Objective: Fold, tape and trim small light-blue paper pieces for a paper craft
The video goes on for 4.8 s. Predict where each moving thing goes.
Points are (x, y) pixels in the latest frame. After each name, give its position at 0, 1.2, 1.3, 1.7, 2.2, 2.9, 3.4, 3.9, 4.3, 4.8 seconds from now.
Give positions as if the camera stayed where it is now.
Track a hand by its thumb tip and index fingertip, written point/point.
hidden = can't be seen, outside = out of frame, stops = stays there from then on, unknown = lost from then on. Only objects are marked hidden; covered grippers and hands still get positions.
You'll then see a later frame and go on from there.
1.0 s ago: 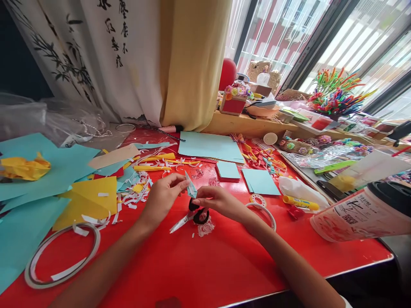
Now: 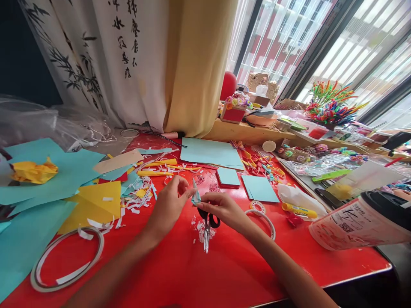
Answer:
folded light-blue paper piece: (196, 195) (206, 193) (205, 193) (205, 195) (207, 186) (205, 198) (204, 194) (206, 196) (206, 195) (202, 196)
black-handled scissors: (207, 227) (209, 226) (209, 225) (212, 228) (215, 215) (234, 220) (228, 222) (222, 230) (223, 228) (218, 223)
left hand: (195, 188)/(191, 191) (198, 201)/(205, 195) (198, 201)/(205, 195) (198, 197)/(203, 196) (196, 199)/(208, 194) (202, 196)/(201, 194) (197, 194)/(203, 190) (198, 200)/(203, 197) (199, 197)/(204, 194) (200, 191)/(200, 189)
right hand: (199, 203)/(199, 212) (206, 199)/(206, 209) (206, 200)/(205, 210) (207, 200)/(206, 210) (211, 193)/(211, 206) (208, 199)/(206, 204) (205, 198)/(201, 207) (207, 201)/(213, 214) (209, 199)/(212, 211) (208, 196)/(207, 209)

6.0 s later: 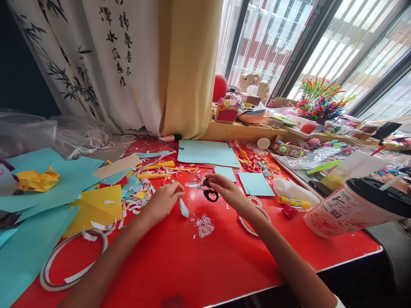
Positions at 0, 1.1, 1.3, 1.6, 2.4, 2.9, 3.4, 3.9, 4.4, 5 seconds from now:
folded light-blue paper piece: (184, 209) (182, 218) stops
left hand: (186, 192)/(184, 194) (189, 186)/(189, 187) (188, 189)/(190, 187) (188, 188)/(189, 189) (152, 173)/(154, 181) (154, 175)/(154, 177) (159, 169)/(163, 170) (159, 170)/(163, 170) (160, 173)/(163, 171) (169, 168)/(168, 171)
right hand: (209, 184)/(204, 178) (207, 199)/(208, 172) (206, 198)/(206, 173) (207, 196)/(204, 174) (211, 192)/(210, 170) (208, 197)/(206, 175) (207, 197)/(205, 175) (208, 197)/(205, 175) (208, 197)/(206, 174) (210, 195)/(209, 170)

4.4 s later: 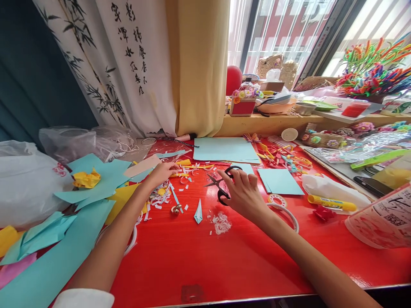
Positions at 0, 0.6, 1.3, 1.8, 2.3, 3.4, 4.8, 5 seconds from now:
black-handled scissors: (220, 184) (221, 181) (223, 177) (224, 192) hidden (221, 188) (217, 186) (221, 183)
left hand: (177, 171)/(180, 169) (184, 167)/(184, 169) (204, 178)/(208, 177) (211, 179)/(216, 176) (214, 187)/(219, 185) (203, 179)/(209, 180) (169, 172)/(172, 174) (169, 173)/(171, 176)
right hand: (224, 194)/(220, 171) (225, 193)/(223, 168) (224, 192)/(228, 161) (261, 204)/(206, 204) unknown

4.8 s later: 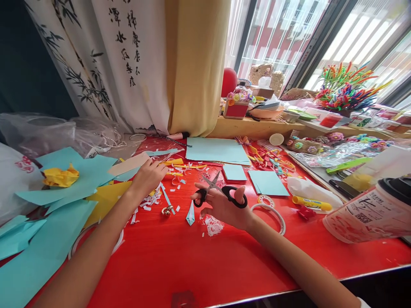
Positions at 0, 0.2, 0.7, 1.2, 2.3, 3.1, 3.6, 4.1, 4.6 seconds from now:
folded light-blue paper piece: (191, 215) (191, 215) (191, 215) (191, 215) (191, 215) (191, 215) (191, 215) (190, 217) (203, 202)
black-handled scissors: (214, 187) (218, 185) (215, 186) (214, 196) (221, 217) (209, 214) (217, 211) (223, 213) (224, 222)
left hand: (161, 171)/(164, 174) (160, 172)/(163, 176) (162, 169)/(160, 167) (199, 186)/(198, 186) (207, 214)/(209, 217) (192, 197)/(195, 200) (175, 165)/(178, 169) (194, 215)/(190, 208) (206, 197)/(201, 203)
right hand: (244, 185)/(197, 186) (247, 176)/(200, 182) (243, 177)/(198, 184) (245, 179)/(192, 204) (248, 195)/(207, 241) (216, 231)/(203, 184) (225, 219)/(213, 181) (235, 218)/(227, 208) (203, 206)/(206, 218)

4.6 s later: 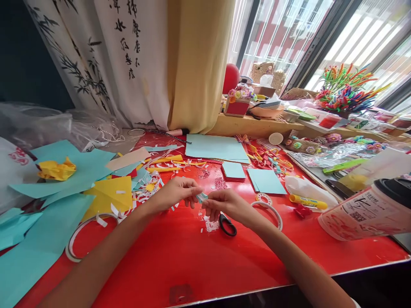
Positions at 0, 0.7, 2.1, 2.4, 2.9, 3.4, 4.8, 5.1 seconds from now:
folded light-blue paper piece: (202, 198) (206, 186) (210, 186) (209, 187) (210, 188) (206, 185) (206, 176) (198, 186)
left hand: (205, 192)/(200, 198) (202, 189)/(205, 189) (205, 194)/(209, 190) (204, 193)/(207, 191) (205, 195)/(208, 192) (170, 162)/(173, 161) (182, 174)/(187, 170) (183, 186)/(194, 186)
right hand: (202, 202)/(205, 214) (209, 193)/(202, 201) (211, 195)/(206, 204) (210, 196)/(204, 205) (210, 196)/(205, 206) (211, 194)/(206, 201) (220, 187)/(211, 184) (216, 187)/(206, 181)

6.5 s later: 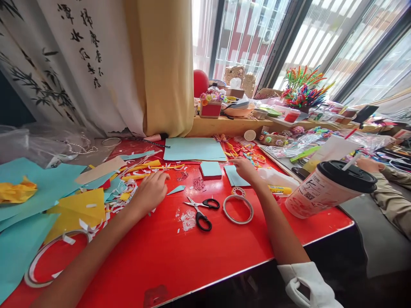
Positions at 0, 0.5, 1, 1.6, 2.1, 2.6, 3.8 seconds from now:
small light-blue paper square: (211, 169) (213, 167) (208, 154) (185, 173) (176, 181) (180, 183) (179, 199)
left hand: (167, 185)/(171, 181) (212, 178)/(209, 173) (205, 151)/(208, 151) (174, 168)/(180, 164) (171, 180)/(172, 175) (169, 189)/(180, 177) (178, 188)/(178, 194)
right hand: (237, 164)/(229, 162) (237, 164)/(228, 162) (225, 158)/(221, 154) (192, 176)/(192, 183) (187, 186)/(186, 184) (194, 172)/(184, 179) (181, 191)/(189, 200)

